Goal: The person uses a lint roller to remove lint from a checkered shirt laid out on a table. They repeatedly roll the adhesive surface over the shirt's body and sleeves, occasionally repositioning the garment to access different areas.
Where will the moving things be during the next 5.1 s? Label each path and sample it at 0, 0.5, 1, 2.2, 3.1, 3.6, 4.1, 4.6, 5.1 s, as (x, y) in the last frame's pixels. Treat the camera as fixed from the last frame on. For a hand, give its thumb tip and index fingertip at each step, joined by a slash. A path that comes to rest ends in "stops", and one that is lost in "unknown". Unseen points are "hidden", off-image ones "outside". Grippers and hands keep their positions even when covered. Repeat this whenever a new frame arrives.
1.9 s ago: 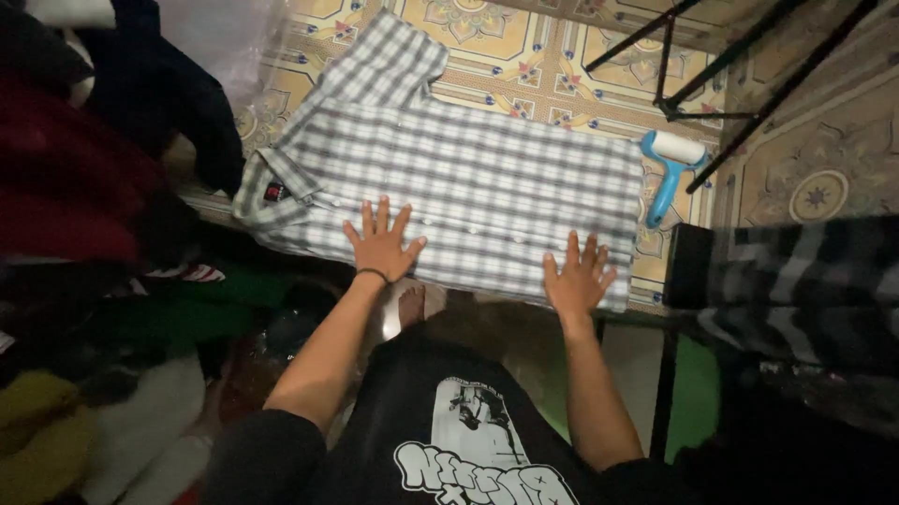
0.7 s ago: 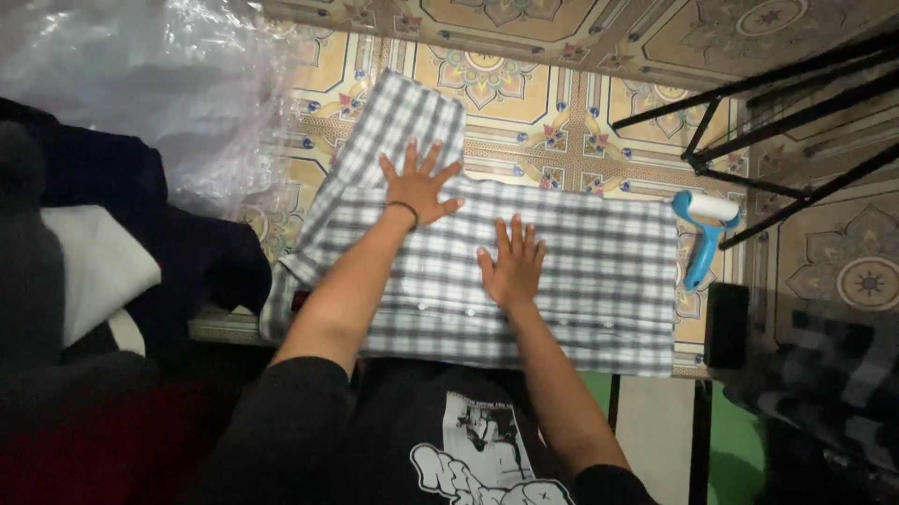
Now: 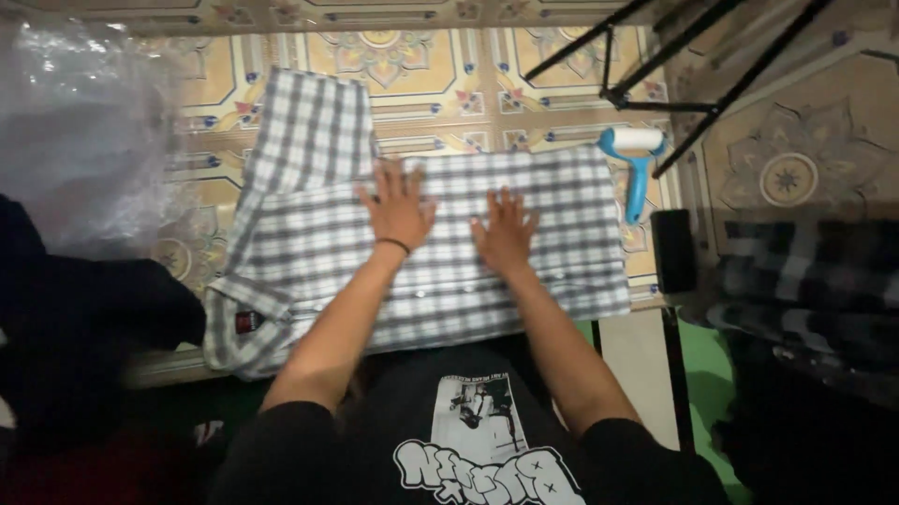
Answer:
blue and white lint roller: (635, 159) (630, 151) (557, 188) (569, 218) (599, 168) (558, 212) (480, 188) (429, 184) (360, 175)
left hand: (434, 204)/(416, 170) (521, 235)/(509, 200) (516, 224)/(494, 193) (512, 221)/(492, 196) (510, 225)/(489, 199) (505, 225)/(487, 198) (429, 236)/(414, 216) (380, 245)/(348, 225) (366, 246)/(336, 229)
right hand: (475, 223)/(492, 193) (624, 196)/(643, 175) (566, 229)/(577, 201) (599, 249)/(594, 221) (595, 207)/(607, 188) (594, 231)/(582, 208) (524, 201)/(508, 179) (473, 191)/(454, 172) (413, 189)/(393, 164)

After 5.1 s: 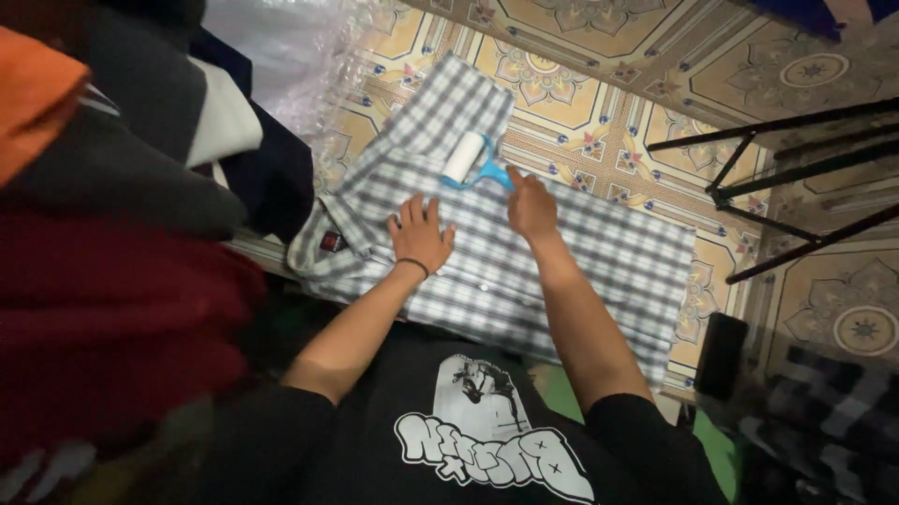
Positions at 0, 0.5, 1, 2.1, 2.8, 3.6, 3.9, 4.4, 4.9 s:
blue and white lint roller: (478, 166) (504, 136) (524, 125) (503, 110) (469, 98) (415, 138) (415, 181) (408, 192) (531, 207)
left hand: (453, 227)/(433, 202) (433, 194)/(425, 165) (468, 146)/(450, 115) (446, 156)/(423, 132) (416, 192)/(391, 169) (401, 230)/(380, 212) (392, 226)/(369, 211) (401, 231)/(373, 208) (453, 235)/(448, 208)
right hand: (515, 197)/(507, 170) (532, 176)/(530, 145) (559, 155)/(557, 129) (535, 140)/(531, 117) (494, 131)/(490, 108) (444, 166)/(442, 143) (457, 188)/(442, 168) (445, 217)/(435, 191) (561, 235)/(563, 210)

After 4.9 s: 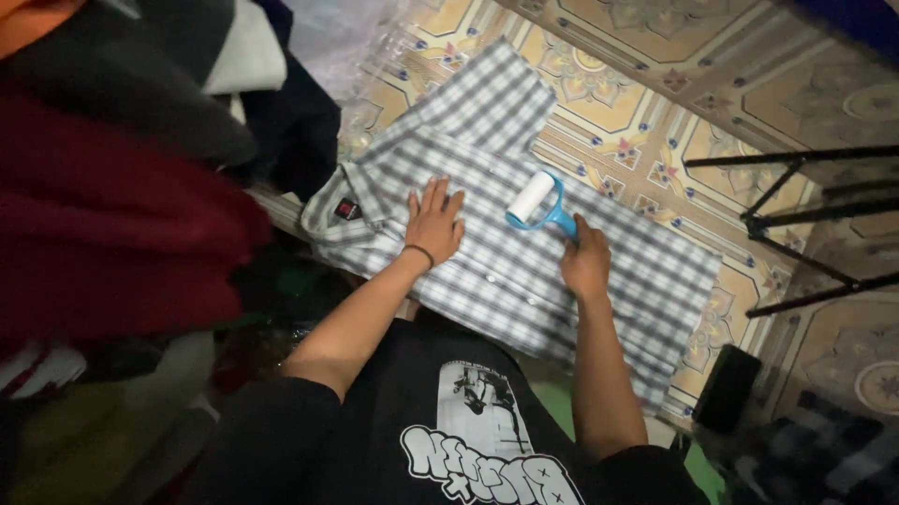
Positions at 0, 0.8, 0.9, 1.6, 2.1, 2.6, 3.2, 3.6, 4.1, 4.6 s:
blue and white lint roller: (545, 208) (608, 264) (610, 253) (631, 191) (606, 209) (585, 196) (475, 112) (430, 77) (419, 125) (375, 103)
grey and white checkered shirt: (506, 252) (503, 253) (506, 245) (526, 199) stops
left hand: (461, 224)/(460, 196) (496, 212)/(484, 181) (500, 204)/(487, 174) (536, 130)/(522, 101) (526, 185)/(514, 155) (469, 187)/(451, 159) (439, 174)/(435, 171) (433, 170)/(431, 171) (423, 190)/(420, 188) (392, 203)/(384, 187)
right hand: (571, 241)/(578, 215) (636, 280)/(645, 269) (639, 273)/(648, 261) (655, 208)/(668, 203) (619, 231)/(638, 223) (604, 223)/(607, 200) (499, 140)/(499, 116) (449, 105)/(454, 84) (449, 145)/(445, 123) (414, 131)/(399, 106)

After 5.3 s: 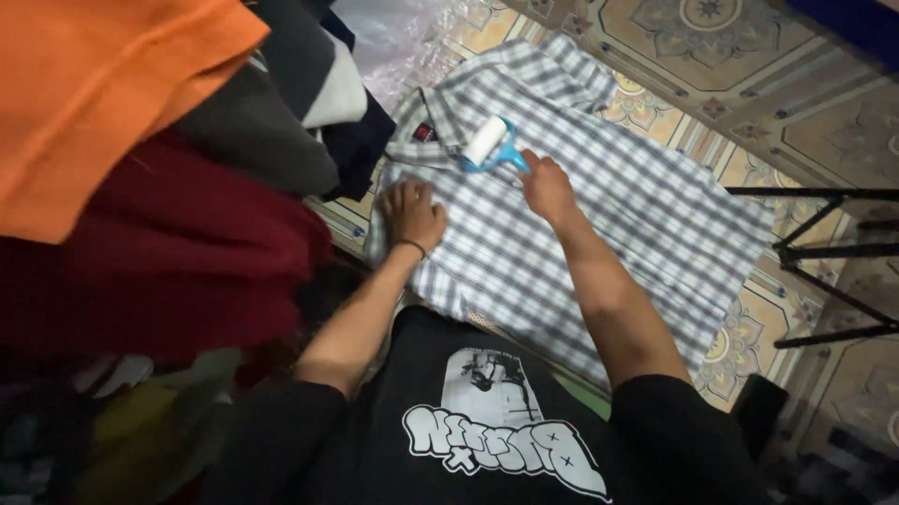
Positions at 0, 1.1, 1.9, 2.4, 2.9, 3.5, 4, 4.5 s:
blue and white lint roller: (497, 147) (677, 281) (725, 288) (724, 288) (686, 290) (683, 332) (663, 314) (612, 295)
left hand: (438, 207)/(430, 191) (567, 255)/(565, 226) (568, 255)/(564, 224) (567, 255)/(564, 224) (569, 254)/(565, 223) (565, 264)/(564, 231) (562, 257)/(560, 223) (558, 253)/(558, 221)
right hand: (524, 177)/(524, 154) (684, 318)/(697, 298) (698, 308)/(723, 308) (697, 312)/(718, 307) (668, 322)/(683, 307) (670, 360)/(690, 352) (667, 348)/(678, 333) (633, 324)/(636, 301)

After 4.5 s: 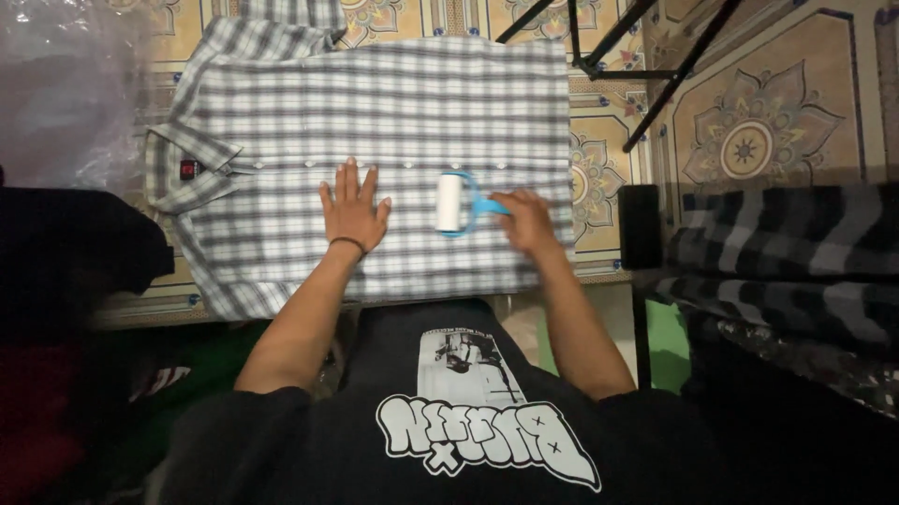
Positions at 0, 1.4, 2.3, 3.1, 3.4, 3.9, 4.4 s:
blue and white lint roller: (468, 205) (521, 179) (506, 85) (520, 175) (552, 191) (515, 181) (433, 156)
grey and white checkered shirt: (367, 168) (367, 168) (363, 130) (363, 140) stops
left hand: (389, 201)/(373, 171) (346, 183)/(323, 161) (308, 100)/(282, 82) (408, 202)/(391, 171) (406, 209)/(384, 175) (390, 220)/(366, 192) (397, 224)/(364, 194)
right hand: (501, 218)/(490, 197) (544, 204)/(547, 188) (517, 108)/(533, 93) (526, 202)/(540, 192) (558, 220)/(570, 207) (537, 199)/(536, 179) (466, 178)/(457, 152)

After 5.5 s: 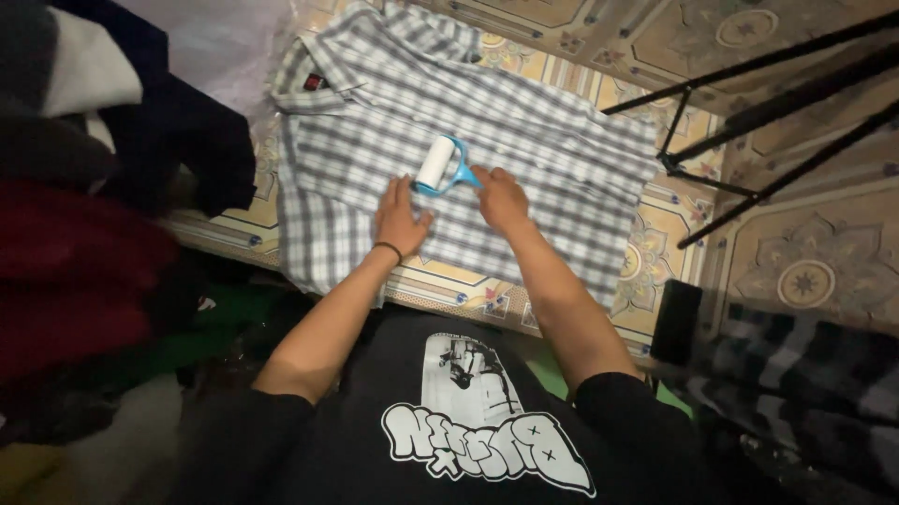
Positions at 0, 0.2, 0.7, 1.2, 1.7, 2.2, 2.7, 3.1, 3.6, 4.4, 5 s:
blue and white lint roller: (451, 168) (450, 168) (460, 174) (371, 135) (374, 145) (318, 147) (400, 188) (456, 208) (569, 199) (580, 155) (462, 190)
grey and white checkered shirt: (454, 156) (454, 156) (454, 156) (454, 156) (454, 156) (454, 156) (454, 156) (454, 156) (454, 156) (469, 137) (470, 142)
left hand: (431, 214)/(409, 177) (395, 203)/(380, 175) (367, 205)/(345, 184) (359, 202)/(332, 185) (319, 211)/(309, 197) (314, 207)/(306, 203) (324, 200)/(302, 203) (410, 209)/(402, 185) (429, 175)/(419, 148) (446, 126)/(433, 100) (409, 188)/(397, 163)
right hand: (480, 191)/(472, 170) (477, 190)/(472, 169) (493, 205)/(487, 179) (412, 163)/(404, 135) (417, 164)/(404, 142) (360, 178)/(355, 150) (437, 215)/(431, 190) (485, 232)/(483, 210) (584, 223)/(595, 212) (596, 175)/(610, 161) (482, 208)/(489, 185)

